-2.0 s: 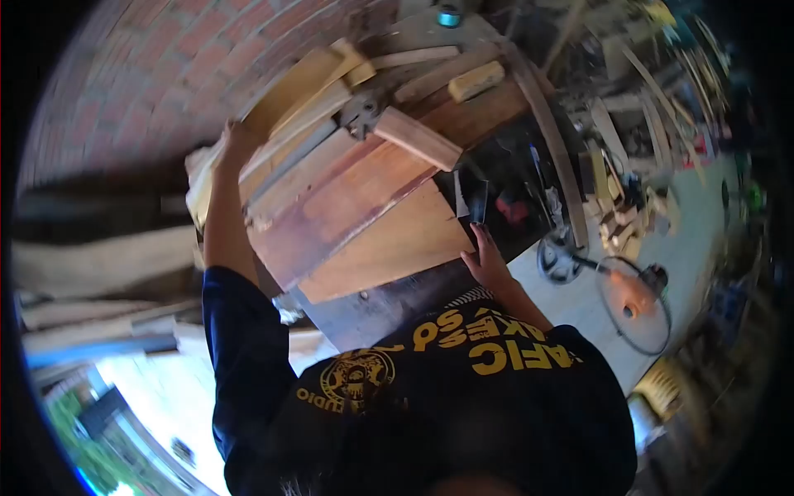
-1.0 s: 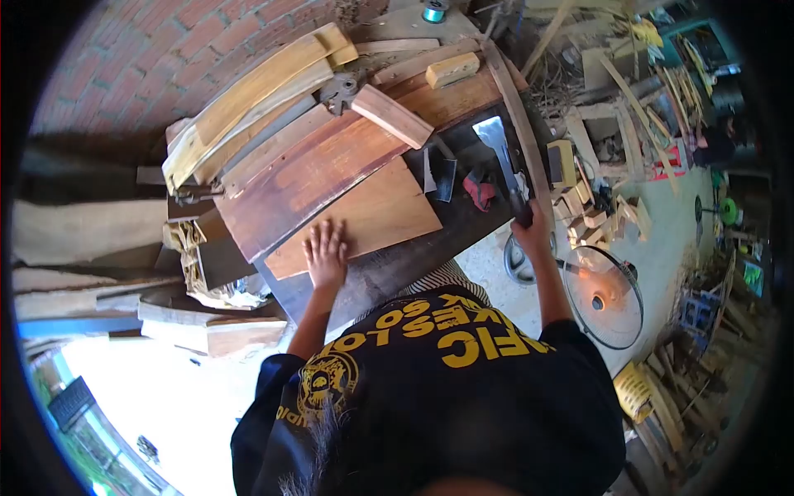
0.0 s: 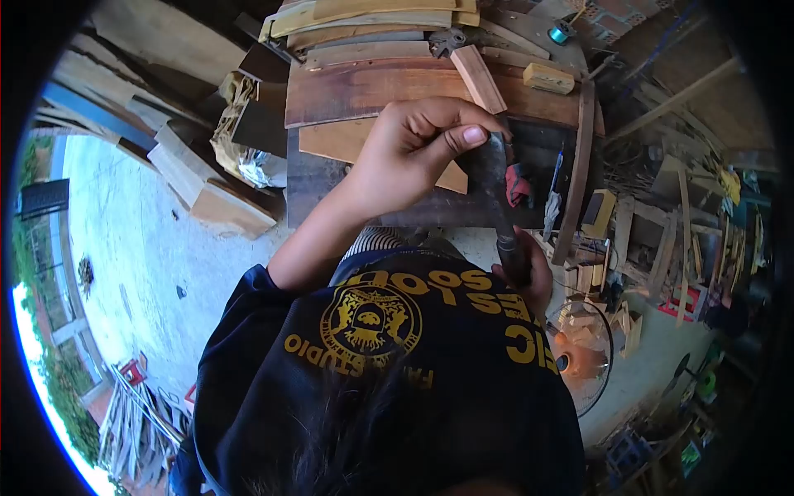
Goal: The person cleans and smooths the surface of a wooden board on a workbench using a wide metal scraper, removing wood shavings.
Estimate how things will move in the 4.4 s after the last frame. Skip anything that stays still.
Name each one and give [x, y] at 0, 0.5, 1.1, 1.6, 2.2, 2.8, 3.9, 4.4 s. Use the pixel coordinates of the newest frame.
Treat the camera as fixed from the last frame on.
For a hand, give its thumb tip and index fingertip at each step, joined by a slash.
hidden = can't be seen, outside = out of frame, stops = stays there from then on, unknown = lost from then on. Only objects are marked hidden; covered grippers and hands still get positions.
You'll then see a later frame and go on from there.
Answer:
wide metal scraper with dark handle: [500, 208] [526, 153] [453, 205] [462, 212] [456, 200] [454, 210] [453, 163] [454, 161]
left hand: [489, 133]/[497, 136] [466, 109]/[430, 39] [407, 84]/[410, 73] [455, 221]/[448, 231] [458, 216]/[456, 222] [456, 223]/[452, 229] [457, 172]/[457, 184] [456, 170]/[458, 182]
right hand: [492, 268]/[513, 231] [555, 213]/[565, 194] [481, 253]/[488, 224] [460, 257]/[474, 229] [458, 241]/[466, 220] [455, 247]/[464, 224] [448, 196]/[460, 177] [453, 205]/[463, 182]

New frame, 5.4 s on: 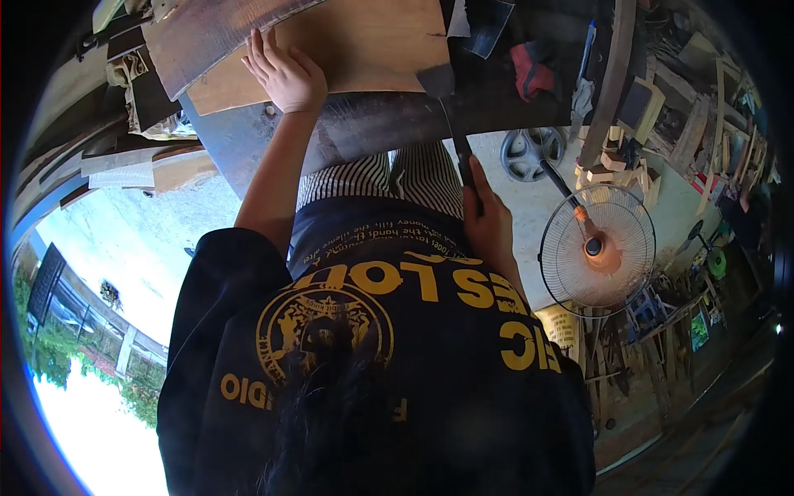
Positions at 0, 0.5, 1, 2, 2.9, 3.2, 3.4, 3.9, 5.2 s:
wide metal scraper with dark handle: [455, 128] [459, 136] [460, 140] [452, 101] [450, 81] [450, 99] stops
dark and grey sandpaper pieces: [480, 21] [482, 15] outside hidden hidden hidden hidden hidden hidden
left hand: [296, 46]/[266, 28] [480, 24]/outside outside [291, 44]/[245, 46] stops
right hand: [464, 191]/[473, 158] [474, 197]/[483, 164] [466, 198]/[481, 162] [456, 160]/[466, 130] [453, 141]/[467, 110] [455, 160]/[466, 130] [458, 156]/[469, 127] [459, 160]/[467, 133] [457, 152]/[463, 124]

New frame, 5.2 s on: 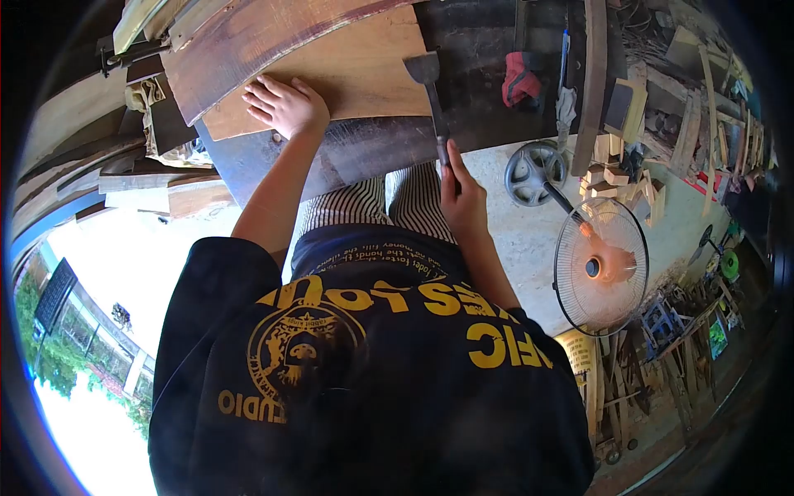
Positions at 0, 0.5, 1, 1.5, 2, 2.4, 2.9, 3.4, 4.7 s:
wide metal scraper with dark handle: [437, 114] [426, 76] [425, 68] [432, 76] [436, 80] [432, 78] [443, 87] [427, 93] [426, 121]
right hand: [445, 168]/[450, 141] [434, 128]/[442, 98] [438, 122]/[443, 92] [442, 132]/[445, 107] [450, 132]/[454, 105] [436, 128]/[445, 101] [460, 138]/[464, 112] [442, 151]/[446, 120] [445, 178]/[445, 145]

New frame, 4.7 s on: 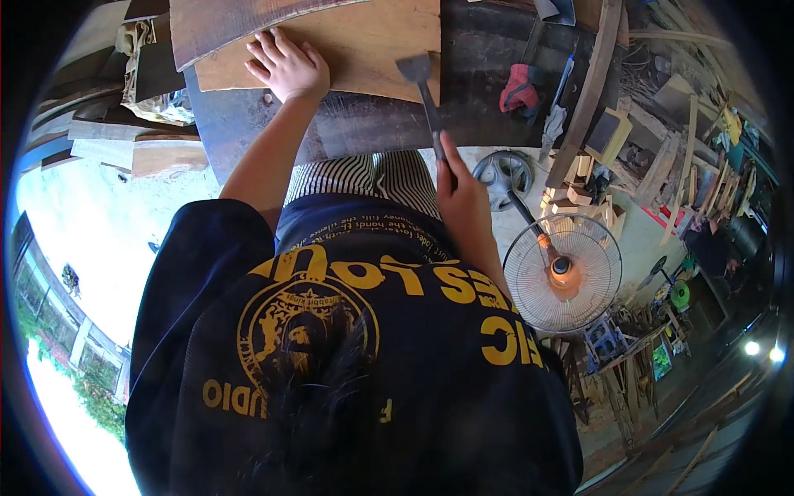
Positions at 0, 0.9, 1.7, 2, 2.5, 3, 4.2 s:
wide metal scraper with dark handle: [429, 109] [432, 130] [410, 57] [406, 52] [404, 50] [431, 139] [439, 101]
tapered light-brown wooden board: [345, 48] hidden [345, 51] [345, 51] [343, 51] [344, 51] [338, 68]
right hand: [437, 166]/[443, 135] [440, 183]/[445, 154] [425, 107]/[425, 78] [422, 109]/[423, 79] [415, 100]/[418, 71] [452, 195]/[450, 164] [481, 133]/[470, 111]

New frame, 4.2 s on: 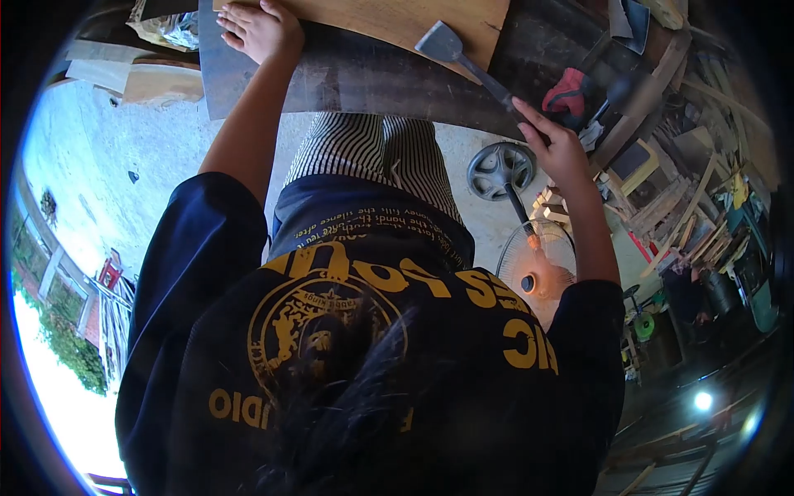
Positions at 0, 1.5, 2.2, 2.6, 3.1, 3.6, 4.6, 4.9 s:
wide metal scraper with dark handle: [486, 81] outside [483, 70] [370, 24] [327, 10] [302, 1] outside [261, 2]
tapered light-brown wooden board: [378, 15] outside outside outside outside outside stops
left hand: outside/[222, 5] [262, 19]/[222, 16] [259, 26]/[228, 15] stops
right hand: [522, 128]/[517, 102] [457, 29]/[430, 5] [524, 118]/[510, 89] [424, 55]/[402, 33] [379, 36]/[358, 14] [352, 18]/outside [295, 0]/outside [297, 14]/outside

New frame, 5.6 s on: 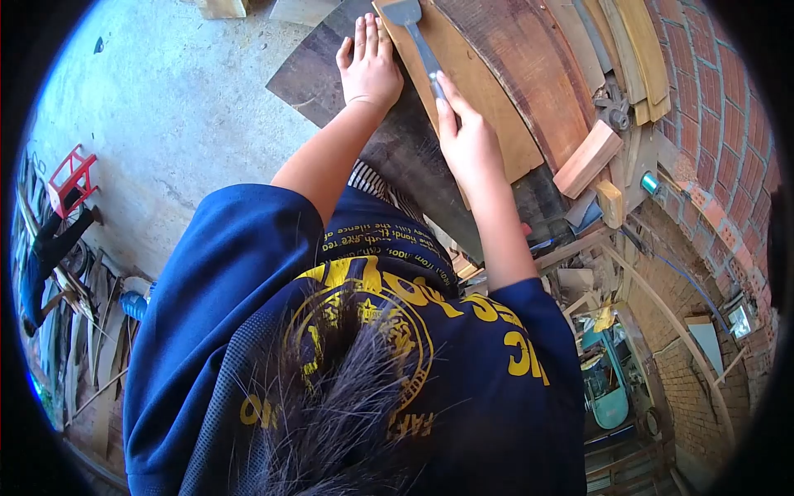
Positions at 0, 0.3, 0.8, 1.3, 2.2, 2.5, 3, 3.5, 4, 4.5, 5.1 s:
wide metal scraper with dark handle: [424, 53] [430, 73] [477, 201] [478, 197] [537, 186] [509, 135] [537, 167] [547, 188] [541, 180] [540, 186] [538, 171]
tapered light-brown wooden board: [461, 87] [462, 87] [458, 91] [459, 92] [462, 103] stops
right hand: [439, 103]/[440, 75] [445, 126]/[447, 105] [483, 239]/[487, 219] [485, 237]/[489, 218] [549, 209]/[557, 220] [526, 163]/[540, 176] [552, 193]/[565, 197] [560, 211]/[569, 218] [551, 201]/[559, 206] [551, 207]/[559, 216] [551, 195]/[562, 203]

